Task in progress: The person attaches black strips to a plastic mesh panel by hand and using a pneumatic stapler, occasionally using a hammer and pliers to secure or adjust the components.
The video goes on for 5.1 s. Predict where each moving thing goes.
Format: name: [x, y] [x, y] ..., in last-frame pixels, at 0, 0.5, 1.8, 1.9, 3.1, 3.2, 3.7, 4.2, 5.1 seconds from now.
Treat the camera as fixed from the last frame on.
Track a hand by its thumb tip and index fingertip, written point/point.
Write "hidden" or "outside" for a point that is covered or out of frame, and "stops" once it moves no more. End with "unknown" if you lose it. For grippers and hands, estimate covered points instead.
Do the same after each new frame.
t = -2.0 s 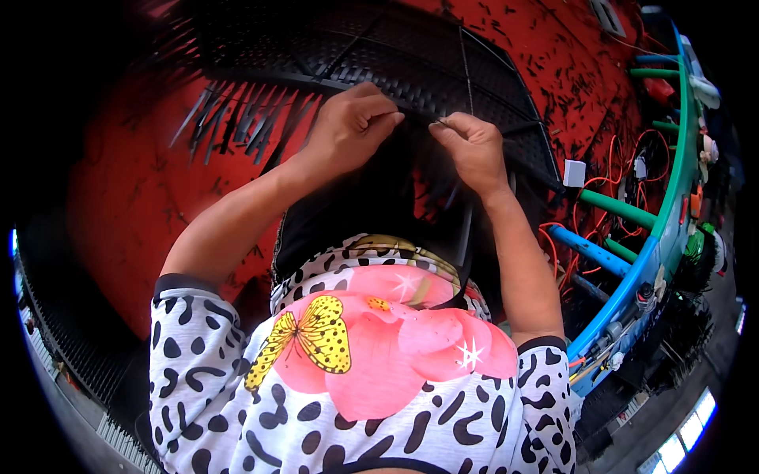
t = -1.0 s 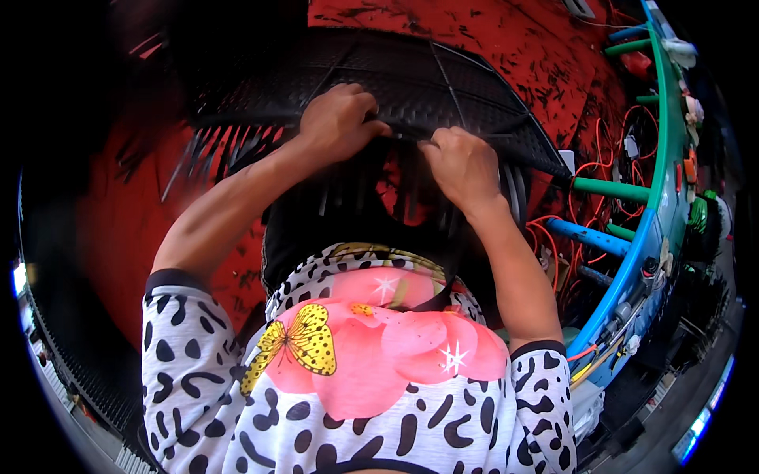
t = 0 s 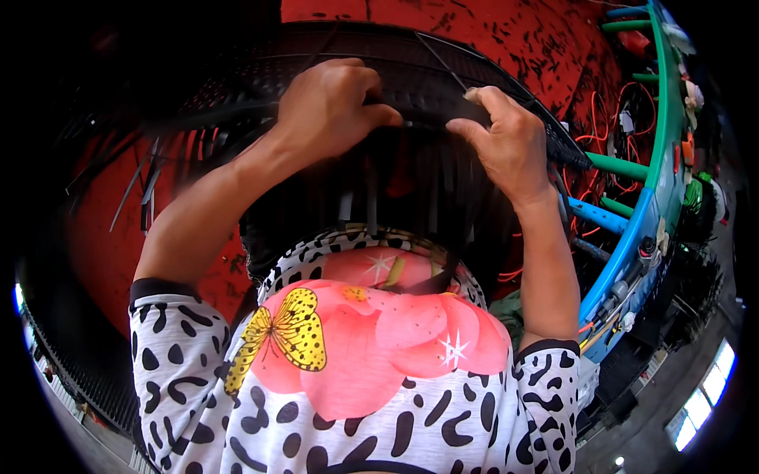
black woven mesh panel: [385, 77] [388, 76] [398, 78] [398, 77] [328, 72] [383, 81] [406, 80] [404, 83] [416, 87]
grey pneumatic stapler with orange hose: hidden hidden [622, 271] [622, 271] [512, 192] [487, 215] [468, 204] [467, 207] [579, 206]
left hand: [389, 113]/[365, 92] [375, 105]/[363, 88] [301, 94]/[300, 85] [299, 94]/[297, 86] [328, 92]/[322, 80] [366, 99]/[356, 86] [400, 111]/[390, 96] [397, 114]/[388, 101] [335, 98]/[333, 87]
right hand: [456, 112]/[474, 99] [449, 111]/[458, 97] [617, 309]/[613, 310] [612, 312]/[610, 316] [534, 250]/[544, 184] [518, 250]/[512, 176] [511, 236]/[499, 175] [504, 235]/[497, 178] [558, 245]/[580, 213]

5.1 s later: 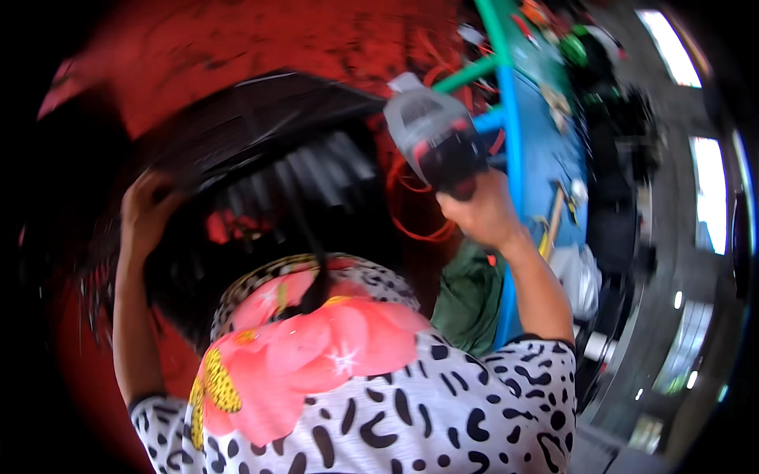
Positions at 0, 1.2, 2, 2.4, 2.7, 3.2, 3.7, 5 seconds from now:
black woven mesh panel: [237, 136] [210, 140] [219, 141] [201, 131] [215, 125] [223, 127] [223, 131] [133, 173]
grey pneumatic stapler with orange hose: [439, 142] [552, 167] stops
left hand: [178, 189]/[173, 180] [142, 204]/[139, 200] [123, 223]/[117, 212] [116, 216]/[114, 206] [135, 205]/[129, 206] [146, 195]/[142, 195] [174, 190]/[163, 185] [138, 218]/[127, 193]
right hand: [443, 192]/[447, 148] [504, 134]/[515, 121] [372, 227]/[372, 224] [382, 221]/[381, 213] [547, 195]/[547, 188] [546, 218]/[549, 222] [530, 237]/[533, 241] [155, 169]/[135, 175]

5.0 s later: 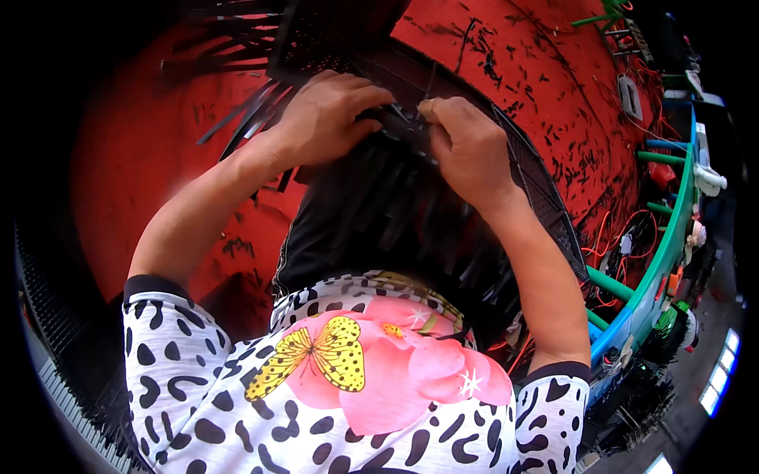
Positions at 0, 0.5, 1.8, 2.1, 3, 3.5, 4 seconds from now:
black woven mesh panel: [415, 95] [419, 104] [496, 154] [451, 156] [441, 130] [429, 121] [445, 142]
grey pneumatic stapler with orange hose: [590, 385] [590, 385] [590, 385] [590, 385] [654, 317] [566, 122] [557, 170]
left hand: [367, 119]/[384, 92] [374, 144]/[402, 123] [349, 124]/[364, 113] [316, 102]/[329, 92] [359, 131]/[373, 113] [391, 160]/[407, 140] [422, 195]/[437, 181]
right hand: [438, 122]/[425, 104] [435, 147]/[423, 123] [457, 170]/[466, 142] [611, 329]/[620, 333] [641, 330]/[642, 325] [614, 235]/[602, 215] [610, 260]/[591, 237]

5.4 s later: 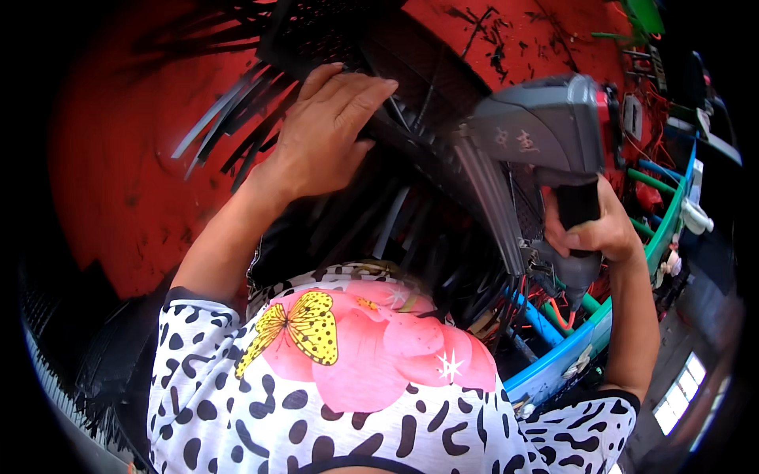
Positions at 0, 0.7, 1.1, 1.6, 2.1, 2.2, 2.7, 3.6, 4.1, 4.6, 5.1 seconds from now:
black woven mesh panel: [427, 101] [455, 63] [447, 71] [442, 59] [481, 93] [479, 85] [455, 77] [452, 72] [463, 85] [465, 84] [474, 85]
grey pneumatic stapler with orange hose: [546, 148] [623, 288] [569, 322] [580, 315] [588, 335] [588, 335] [580, 330] [541, 272] [530, 270] [527, 269] [530, 260]
left hand: [361, 136]/[396, 78] [314, 30]/[344, 14] [330, 21]/outside [334, 18]/outside [425, 76]/[433, 60] [420, 73]/[422, 61] [424, 87]/[418, 66] [465, 124]/[442, 95] [476, 143]/[457, 116] [475, 143]/[459, 118] [478, 134]/[460, 108]
right hand: [575, 244]/[556, 220] [597, 294]/[603, 285] [562, 323]/[575, 323] [572, 311]/[587, 317] [501, 264]/[518, 257] [504, 272]/[517, 268] [572, 306]/[574, 311] [520, 290]/[546, 240] [512, 282]/[527, 229] [510, 278]/[526, 226] [511, 266]/[528, 219]

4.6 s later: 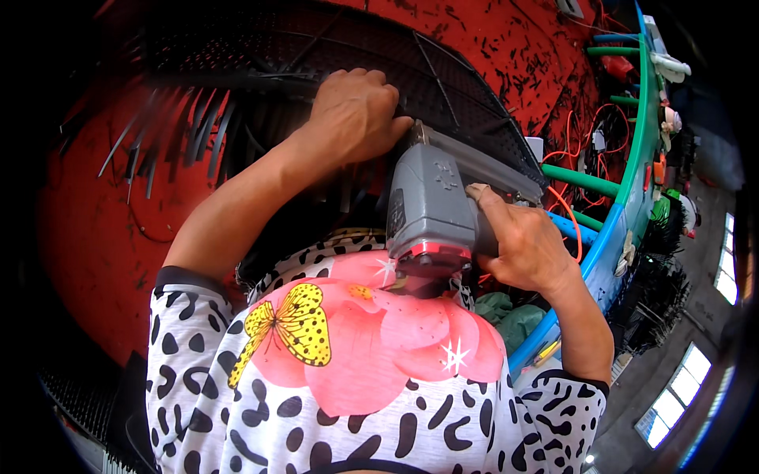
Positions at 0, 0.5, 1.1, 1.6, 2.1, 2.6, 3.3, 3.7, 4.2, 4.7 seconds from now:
black woven mesh panel: [374, 65] [386, 64] [384, 83] [375, 68] [454, 86] [502, 95] [536, 86] [529, 86] [514, 91] [505, 82]
grey pneumatic stapler with orange hose: [439, 207] [447, 197] [601, 256] [599, 257] [615, 276] stops
short black plastic strip: hidden hidden hidden hidden hidden [596, 173] [632, 117] [623, 128] [599, 157] [633, 190]
left hand: [403, 118]/[380, 100] [406, 109]/[382, 91] [334, 96]/[309, 79] [305, 88]/[281, 77] [407, 67]/[372, 50] [451, 45]/[411, 24] [532, 222]/[547, 216] [572, 126]/[579, 107] [558, 148]/[558, 130] [563, 162]/[568, 136]
right hand: [483, 246]/[478, 183] [482, 232]/[480, 176] [583, 246]/[600, 249] [594, 246]/[609, 258] [594, 299]/[604, 299] [567, 181]/[580, 158] [627, 116]/[607, 113] [619, 121]/[608, 126] [613, 166]/[595, 171] [625, 192]/[609, 202]

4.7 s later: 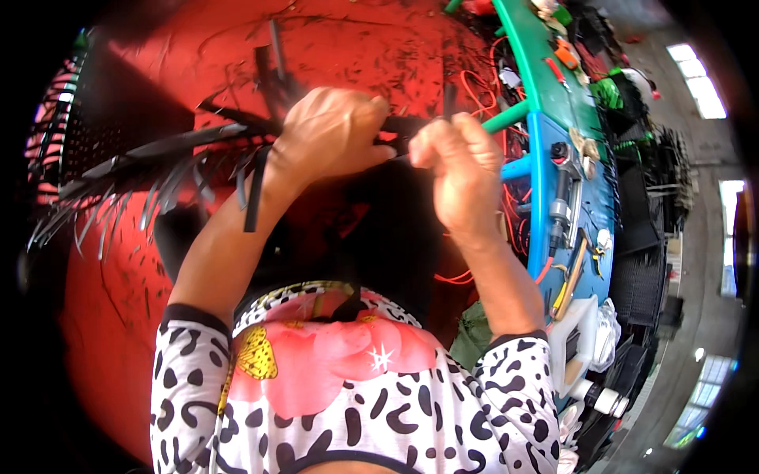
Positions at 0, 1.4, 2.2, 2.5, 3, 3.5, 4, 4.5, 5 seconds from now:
black woven mesh panel: [267, 136] [254, 140] [241, 139] [244, 139] [246, 146] [249, 151] [261, 146] [271, 129] [247, 149]
short black plastic strip: [448, 104] [374, 78] [373, 105] [373, 114] [372, 132] [394, 114] hidden hidden hidden
left hand: [383, 143]/[364, 118] [359, 122]/[379, 103] [352, 142]/[381, 109] [353, 144]/[382, 113] [359, 138]/[377, 114] [368, 144]/[363, 117] [373, 141]/[382, 116] [346, 132]/[359, 113] [352, 140]/[359, 117]
right hand: [439, 116]/[432, 143] [376, 78]/[369, 79] [381, 109]/[366, 102] [378, 122]/[365, 124] [380, 142]/[389, 127] [394, 100]/[404, 94] [376, 104]/[374, 103] [543, 154]/[565, 151] [554, 186]/[561, 195]

